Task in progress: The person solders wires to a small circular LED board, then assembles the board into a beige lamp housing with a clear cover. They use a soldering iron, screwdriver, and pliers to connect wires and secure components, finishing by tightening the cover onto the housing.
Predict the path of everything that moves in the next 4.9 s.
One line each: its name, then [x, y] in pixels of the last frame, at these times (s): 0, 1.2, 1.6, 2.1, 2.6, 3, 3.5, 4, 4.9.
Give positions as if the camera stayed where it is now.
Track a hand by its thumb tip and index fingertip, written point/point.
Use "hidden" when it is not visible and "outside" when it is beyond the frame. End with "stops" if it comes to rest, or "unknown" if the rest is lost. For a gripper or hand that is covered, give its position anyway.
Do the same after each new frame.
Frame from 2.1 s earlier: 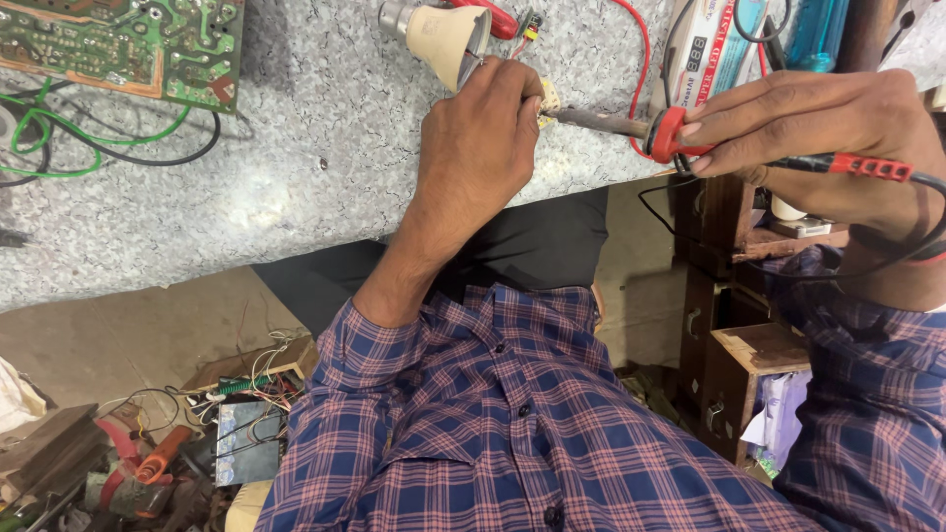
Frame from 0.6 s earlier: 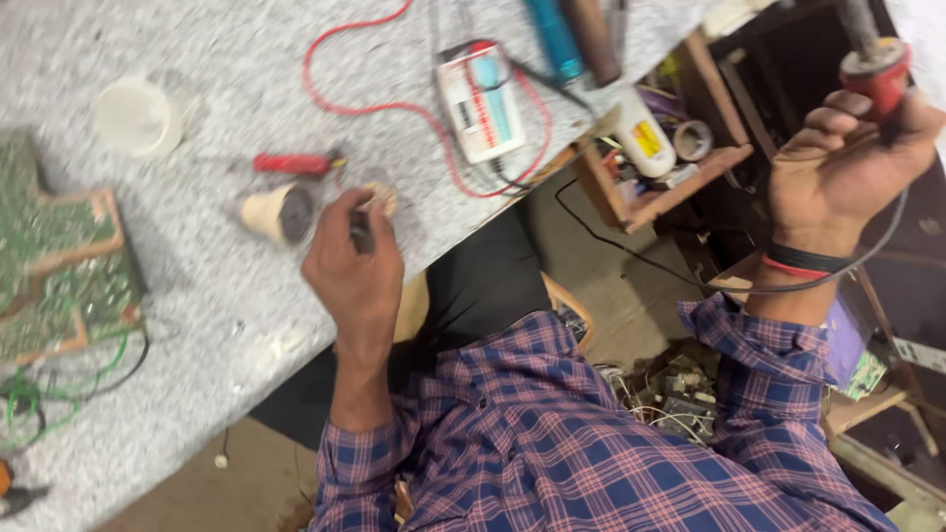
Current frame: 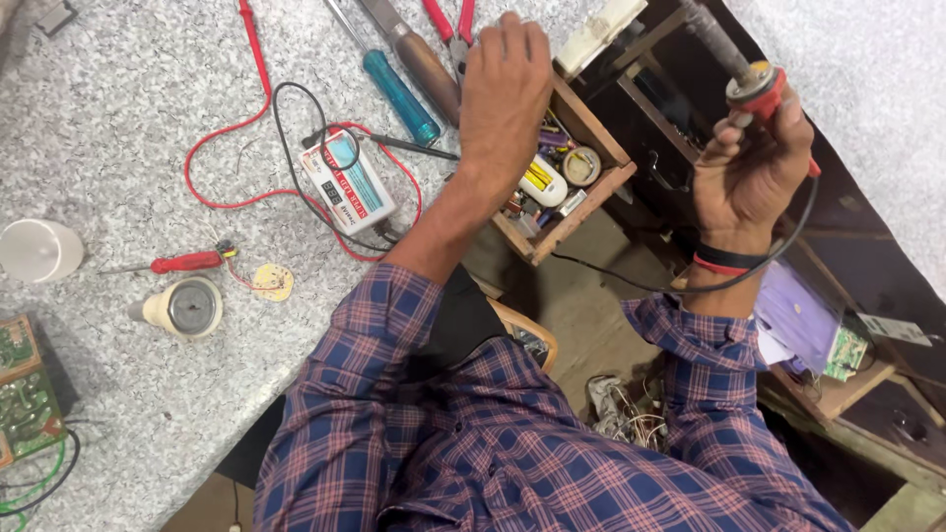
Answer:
red soldering iron: [755, 92] [685, 53] [781, 114] [465, 188] [454, 200] [406, 232] [392, 242] [374, 289] [372, 285]
round yellow LED board: [272, 281] [272, 281] [272, 281] [272, 281] [272, 281] [271, 277] [276, 274] [277, 274] [287, 266]
small driver circuit with wires: [226, 250] [226, 250] [226, 250] [226, 250] [247, 269] [239, 270] [242, 267] [242, 263] [244, 253]
left hand: [516, 77]/[522, 31] [531, 47]/[514, 32] [431, 236]/[413, 188] [279, 310]/[249, 283] [286, 288]/[275, 280] [280, 283]/[270, 287] [280, 278]/[268, 275] [283, 279]/[272, 277] [291, 275]/[270, 272]
right hand: [802, 103]/[770, 83] [693, 53]/[685, 65] [849, 117]/[778, 120] [497, 167]/[480, 185] [471, 173]/[450, 197] [419, 222]/[416, 224] [399, 233]/[399, 234] [386, 302]/[383, 279] [387, 296]/[376, 274]

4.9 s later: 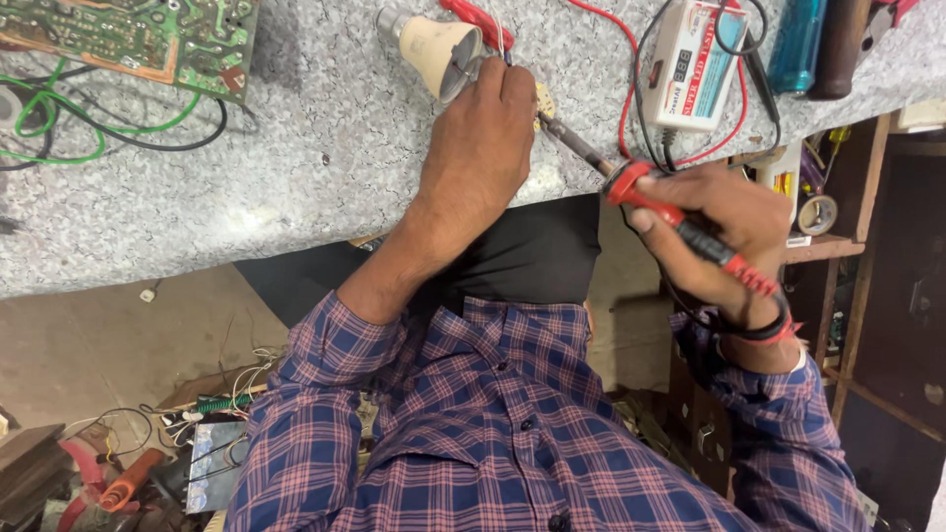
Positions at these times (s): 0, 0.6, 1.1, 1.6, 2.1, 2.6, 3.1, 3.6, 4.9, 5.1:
red soldering iron: [636, 189] [674, 165] [669, 146] [670, 143] [670, 141] [694, 139] [673, 141] [665, 148] [632, 193] [691, 178]
small driver circuit with wires: [506, 58] [504, 60] [505, 59] [505, 59] [505, 59] [505, 58] [501, 58] [501, 59] [481, 61] [478, 57]
left hand: [524, 116]/[518, 98] [534, 112]/[524, 100] [533, 112]/[522, 98] [531, 114]/[523, 99] [527, 112]/[522, 100] [527, 111]/[522, 94] [527, 111]/[519, 95] [526, 112]/[519, 94] [509, 119]/[506, 98] [501, 116]/[504, 92]
right hand: [639, 210]/[654, 182] [684, 195]/[680, 157] [692, 179]/[676, 149] [707, 175]/[678, 149] [713, 180]/[685, 148] [699, 155]/[694, 120] [693, 177]/[680, 141] [677, 175]/[679, 138] [638, 220]/[635, 193] [681, 209]/[696, 173]

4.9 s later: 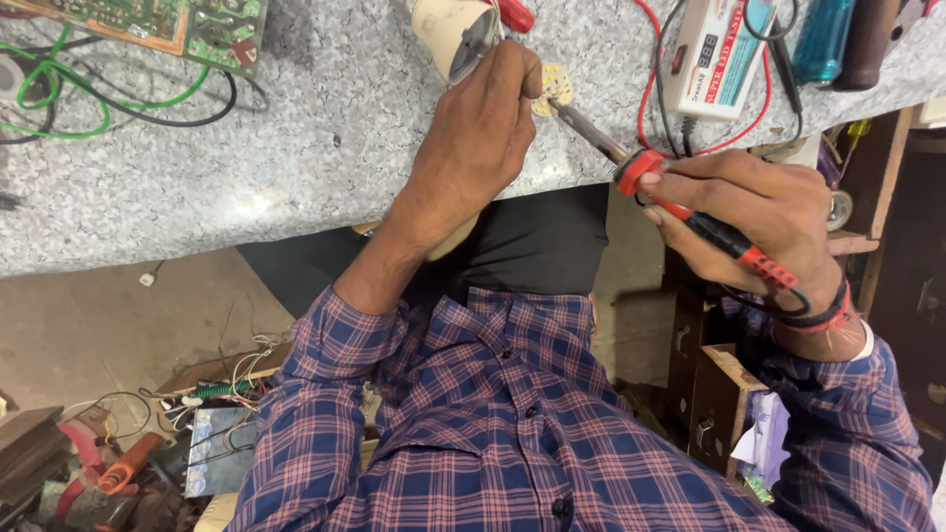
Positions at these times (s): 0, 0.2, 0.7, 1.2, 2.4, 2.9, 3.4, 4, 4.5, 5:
red soldering iron: [650, 180] [712, 166] [670, 167] [672, 165] hidden hidden hidden hidden hidden hidden
round yellow LED board: [551, 89] [548, 89] [548, 89] [547, 86] [542, 95] [550, 104] [350, 21] [383, 81] [397, 92] [485, 108]
left hand: [525, 102]/[524, 79] [517, 99]/[523, 74] [528, 108]/[519, 93] [548, 113]/[526, 69] [555, 118]/[536, 64] [566, 107]/[548, 77] [360, 24]/outside [367, 77]/[362, 38] [378, 92]/[378, 65] [466, 113]/[464, 81]
right hand: [655, 208]/[655, 180] [700, 198]/[718, 161] [671, 195]/[683, 159] [676, 194]/[693, 160] unknown

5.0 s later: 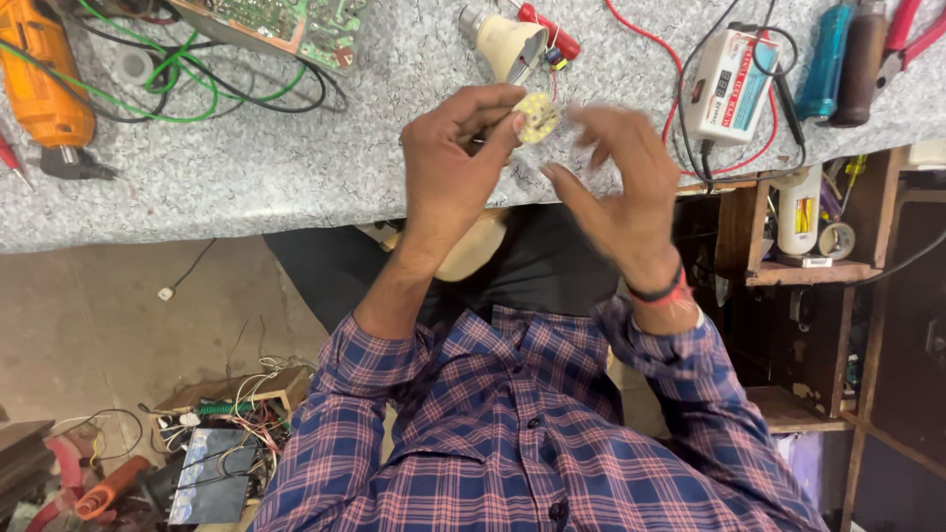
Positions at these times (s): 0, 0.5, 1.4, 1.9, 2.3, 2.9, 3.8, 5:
round yellow LED board: [537, 117] [563, 72] [561, 90] [591, 88] [598, 91] [589, 99] [573, 104] [573, 91]
beige lamp housing: [510, 47] [517, 51] [534, 83] [554, 92] [555, 97] [554, 101] [545, 104] [545, 98]
left hand: [521, 119]/[521, 93] [505, 102]/outside [550, 139]/[532, 46] [561, 144]/[552, 43] [558, 149]/[557, 48] [553, 148]/[558, 49] [553, 154]/[553, 57] [541, 131]/[553, 54]
right hand: [551, 171]/[576, 117] [543, 102]/[585, 36] [544, 123]/[574, 64] [585, 127]/[590, 66] [599, 130]/[592, 70] [601, 127]/[586, 83] [563, 145]/[580, 76] [569, 120]/[586, 74]

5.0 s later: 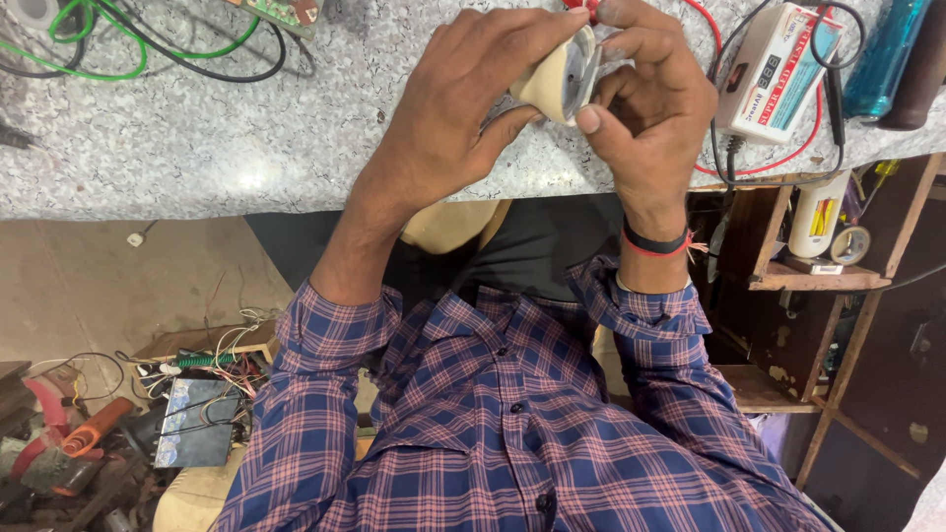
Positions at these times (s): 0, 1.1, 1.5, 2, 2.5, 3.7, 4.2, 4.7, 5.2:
round yellow LED board: [587, 71] [614, 83] [609, 75] [565, 77] [574, 66] [565, 81] [557, 74] [561, 90] [542, 85]
beige lamp housing: [553, 80] [578, 91] [574, 86] [561, 81] [561, 71] [563, 83] [554, 75] [561, 90] [543, 82]
left hand: [544, 117]/[567, 29] [558, 110]/[593, 42] [550, 124]/[590, 29] [541, 122]/[561, 26] [548, 106]/[561, 19] [545, 112]/[557, 33] [530, 97]/[540, 27] [540, 116]/[555, 36] [527, 119]/[529, 35]
right hand: [579, 107]/[603, 51] [625, 116]/[612, 53] [601, 119]/[620, 45] [563, 116]/[597, 54] [568, 104]/[612, 44] [559, 108]/[595, 61] [542, 102]/[601, 56] [558, 114]/[576, 64] [573, 118]/[609, 49]

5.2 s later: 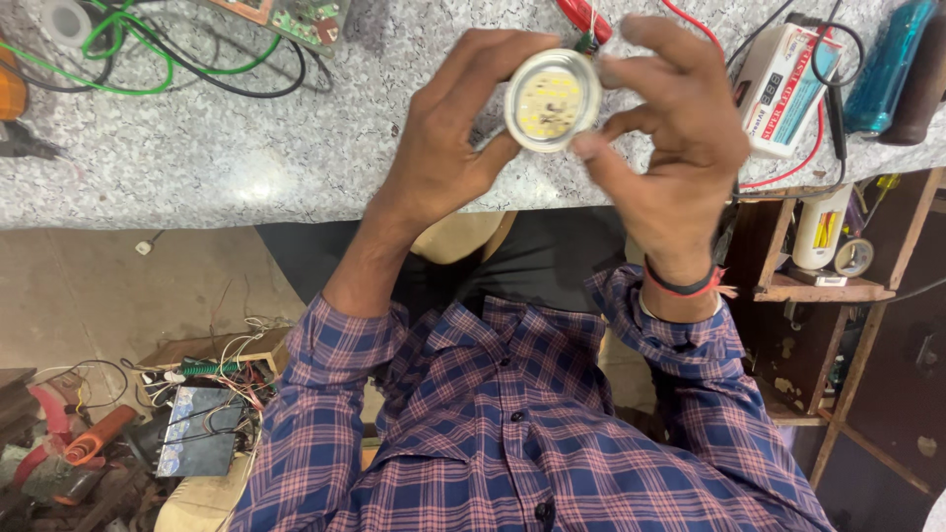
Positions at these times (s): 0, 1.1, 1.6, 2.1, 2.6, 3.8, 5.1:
round yellow LED board: [550, 103] [453, 89] [457, 91] [454, 92] [458, 105] [465, 120] [473, 118]
beige lamp housing: [551, 100] [453, 88] [458, 89] [454, 91] [459, 104] [465, 120] [473, 118]
small red screwdriver: [582, 18] hidden hidden outside stops
left hand: [536, 135]/[539, 57] [455, 126]/[438, 37] [455, 130]/[438, 39] [453, 135]/[440, 43] [458, 153]/[464, 72] [473, 136]/[483, 87] [479, 139]/[479, 100]

